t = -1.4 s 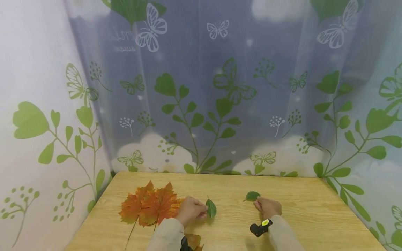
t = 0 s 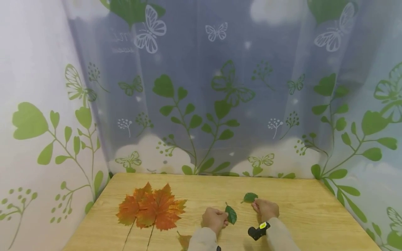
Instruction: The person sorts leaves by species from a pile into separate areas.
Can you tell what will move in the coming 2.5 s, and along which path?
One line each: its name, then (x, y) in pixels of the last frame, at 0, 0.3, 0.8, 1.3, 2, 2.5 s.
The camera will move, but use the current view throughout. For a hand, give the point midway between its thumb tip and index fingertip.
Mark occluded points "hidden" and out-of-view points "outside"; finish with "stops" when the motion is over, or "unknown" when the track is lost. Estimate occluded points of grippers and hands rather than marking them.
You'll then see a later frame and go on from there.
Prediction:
small green leaf: (250, 198) (250, 198) (249, 195) (241, 197) (238, 214) (238, 214)
right hand: (252, 197) (253, 197) (251, 193) (245, 193) (241, 209) (241, 208)

